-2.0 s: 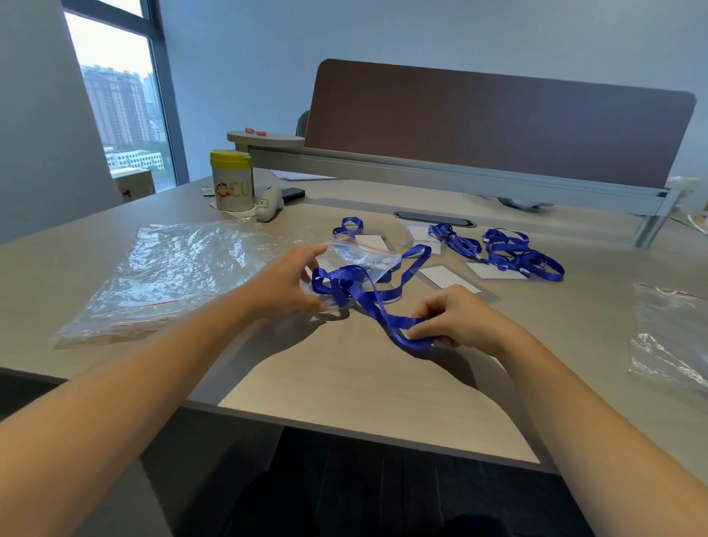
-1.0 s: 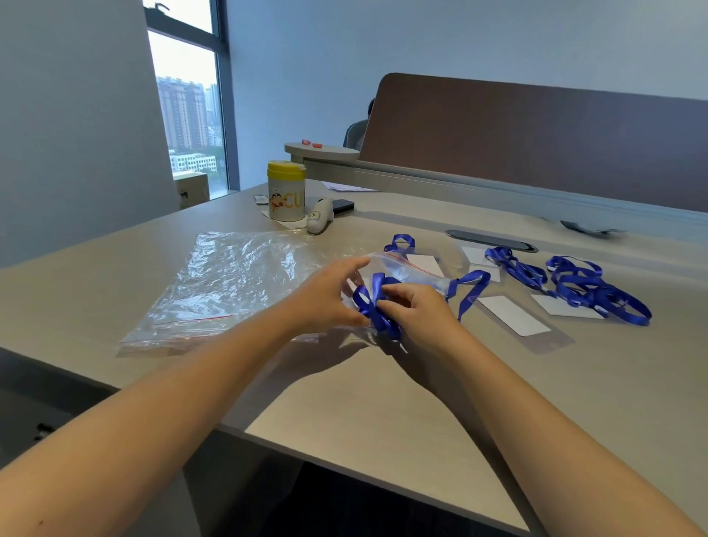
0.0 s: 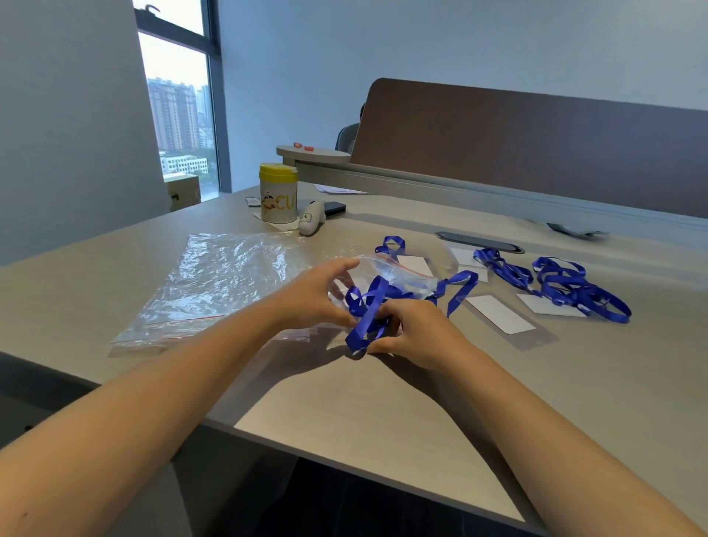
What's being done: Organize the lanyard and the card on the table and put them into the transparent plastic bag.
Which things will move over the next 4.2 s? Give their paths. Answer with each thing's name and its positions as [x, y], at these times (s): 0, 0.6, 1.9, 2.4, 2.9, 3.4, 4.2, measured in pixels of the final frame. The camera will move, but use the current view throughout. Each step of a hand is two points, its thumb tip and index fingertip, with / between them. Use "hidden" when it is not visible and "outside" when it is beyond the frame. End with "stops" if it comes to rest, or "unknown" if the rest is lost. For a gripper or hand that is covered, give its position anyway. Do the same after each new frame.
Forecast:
clear zip bag: [387, 281] [370, 282] [380, 229] [390, 216] [390, 194] [524, 191] [678, 340]
blue lanyard: [372, 308] [365, 301] [373, 244] [381, 232] [395, 226] [495, 201] [651, 313]
white card in clear holder: hidden hidden hidden hidden hidden [496, 288] [655, 420]
left hand: [362, 322]/[364, 259] [357, 323]/[361, 256] [346, 203]/[349, 197] [330, 185]/[328, 186] [328, 180]/[339, 198] [412, 118]/[420, 139] [566, 235]/[560, 216]
right hand: [362, 336]/[363, 308] [378, 284]/[380, 282] [427, 197]/[432, 184] [447, 190]/[448, 191] [454, 164]/[447, 178] [604, 123]/[602, 156] outside

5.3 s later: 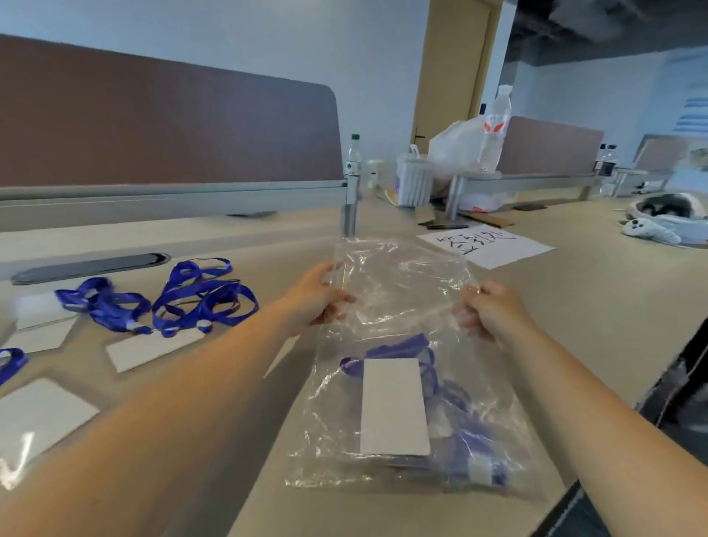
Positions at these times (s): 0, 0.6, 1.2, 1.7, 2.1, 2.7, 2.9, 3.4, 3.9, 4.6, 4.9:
clear zip bag: [400, 357] [385, 366] [329, 388] [329, 388] [329, 388] [329, 388] [329, 388] hidden hidden hidden hidden
blue lanyard: [396, 354] [384, 365] [346, 389] [346, 389] [346, 389] [346, 389] [346, 389] hidden hidden hidden hidden
white card in clear holder: [394, 405] [396, 390] [353, 426] [353, 426] [353, 426] [353, 426] [353, 426] hidden hidden hidden hidden
blue lanyard: [11, 363] [11, 363] outside outside outside outside outside outside outside outside outside
white card in clear holder: [35, 421] [35, 421] [35, 421] outside outside hidden hidden hidden hidden hidden hidden
left hand: [346, 297]/[342, 265] [301, 325]/[296, 296] outside outside outside outside outside unknown
right hand: [458, 290]/[458, 298] [413, 319]/[423, 296] outside/[14, 393] [9, 464]/[63, 463] [1, 488]/[68, 440] outside outside outside outside outside outside

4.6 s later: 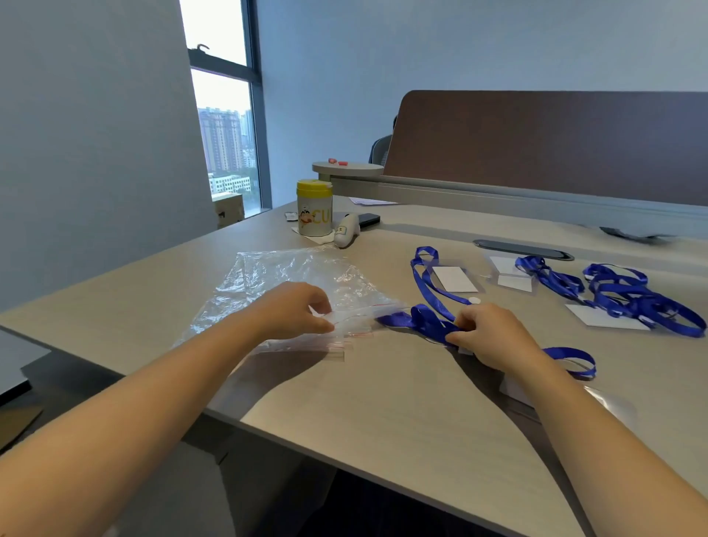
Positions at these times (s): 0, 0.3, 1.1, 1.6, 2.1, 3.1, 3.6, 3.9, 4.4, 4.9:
blue lanyard: [437, 328] [427, 334] [427, 334] [427, 334] [451, 338] [459, 265] [436, 259] [416, 291] [403, 298] [436, 332]
clear zip bag: [310, 295] [311, 295] [315, 296] [323, 296] [368, 292] [383, 284] [392, 283] [390, 283] [391, 275] [417, 289]
left hand: [333, 320]/[330, 308] [310, 299]/[308, 297] [316, 309]/[316, 276] [319, 309]/[325, 269] [363, 321]/[360, 256] [381, 319]/[377, 248] [385, 319]/[378, 247] [389, 321]/[386, 248] [406, 323]/[412, 258] [407, 331]/[410, 263]
right hand: [443, 330]/[445, 328] [408, 308]/[420, 277] [362, 283]/[366, 284] [395, 277]/[400, 264] [460, 349]/[456, 330] [469, 263]/[465, 256] [456, 263]/[449, 254] [448, 284]/[439, 274] [404, 291]/[406, 283] [462, 351]/[463, 315]

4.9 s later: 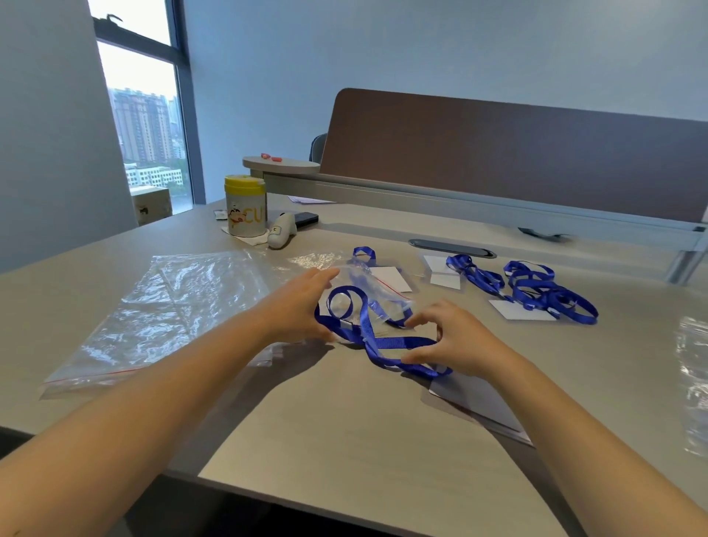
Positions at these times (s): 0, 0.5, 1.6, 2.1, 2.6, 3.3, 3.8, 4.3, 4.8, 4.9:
blue lanyard: [371, 335] [362, 331] [346, 312] [346, 311] [365, 320] [367, 318] [360, 318] [347, 313] stops
white card in clear holder: [478, 399] [478, 399] [478, 399] [478, 399] [508, 426] [459, 373] [452, 311] [405, 310] [346, 296] [346, 295]
left hand: [341, 336]/[344, 266] [339, 336]/[341, 268] [342, 333]/[340, 268] [345, 329]/[344, 267] [360, 336]/[359, 277] [358, 336]/[354, 276] [353, 332]/[352, 270] [351, 329]/[350, 268] [343, 327]/[348, 263] [343, 331]/[348, 263]
right hand: [394, 353]/[396, 316] [391, 345]/[392, 344] [363, 324]/[360, 313] [361, 327]/[355, 299] [436, 404]/[438, 349] [427, 352]/[412, 326] [436, 298]/[443, 298] [408, 311]/[412, 307] [376, 303]/[371, 295] [373, 299]/[367, 291]

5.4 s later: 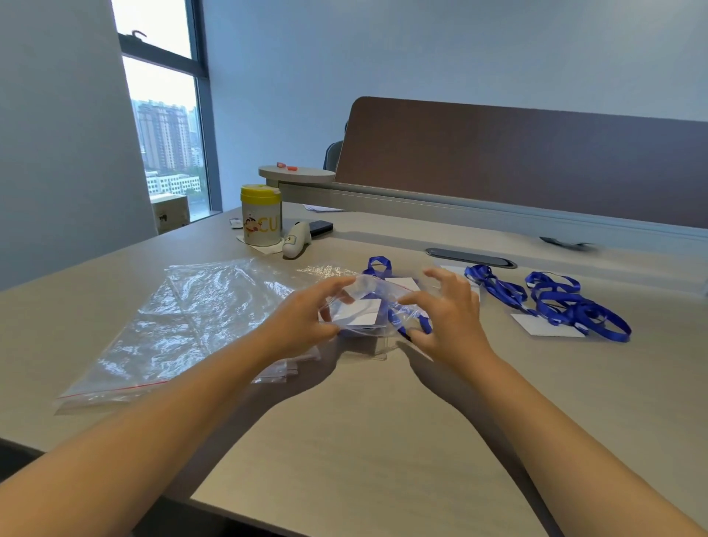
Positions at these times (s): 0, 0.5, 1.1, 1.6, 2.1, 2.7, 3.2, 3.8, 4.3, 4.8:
blue lanyard: [371, 313] [361, 297] [359, 330] [410, 313] outside outside outside outside outside outside
white card in clear holder: [357, 312] [359, 295] [340, 321] [375, 311] [678, 408] outside outside outside outside outside
clear zip bag: [363, 307] [353, 296] [360, 291] [437, 266] outside outside outside outside outside outside
blue lanyard: [378, 269] [378, 269] [378, 269] [378, 269] [378, 269] [378, 269] [378, 269] [378, 269] [378, 269] [394, 307]
white card in clear holder: [547, 326] [547, 326] [547, 326] [547, 326] [547, 326] [547, 326] [547, 326] [547, 326] [547, 326] [529, 328]
left hand: [345, 324]/[359, 272] [327, 262]/[315, 220] [316, 252]/[324, 259] [359, 206]/[362, 215] [666, 140]/[666, 152] outside outside [671, 357]/[659, 320] [455, 323]/[439, 296] [447, 333]/[421, 321]
right hand: [398, 320]/[393, 292] [419, 274]/[419, 275] [448, 213]/[456, 208] [493, 237]/[491, 246] outside outside outside outside [518, 338]/[530, 318] [513, 330]/[521, 327]

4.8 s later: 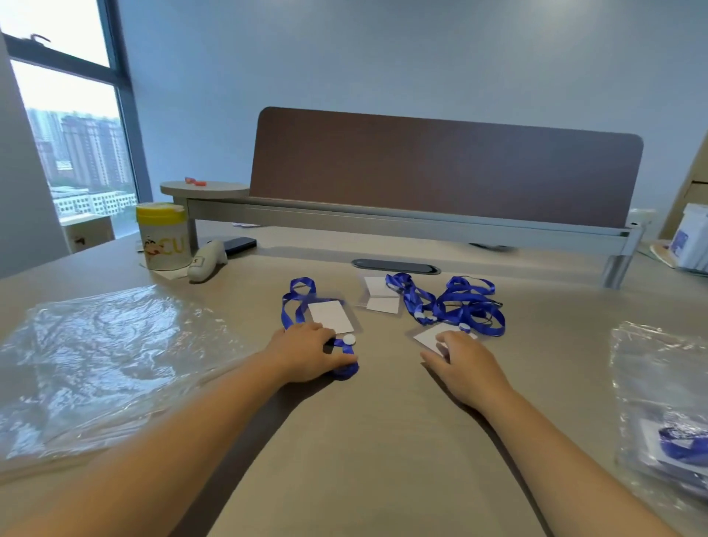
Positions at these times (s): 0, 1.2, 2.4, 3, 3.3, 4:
blue lanyard: [310, 327] [253, 480] [269, 361] [242, 373] [227, 308] [231, 410]
white card in clear holder: [331, 317] [353, 440] [301, 469] stops
clear zip bag: [111, 365] [72, 377] [144, 339] [122, 350] [134, 339] [155, 348]
white card in clear holder: [438, 338] [431, 351] stops
left hand: [356, 353]/[334, 340] [193, 381]/[177, 352] [240, 334]/[255, 309] [212, 358]/[229, 303] [220, 348]/[236, 299] [231, 357]/[247, 313]
right hand: [422, 343]/[433, 337] [302, 408]/[306, 356] [333, 303]/[334, 304] [314, 287]/[312, 292] [307, 224]/[302, 227] [296, 364]/[312, 372]

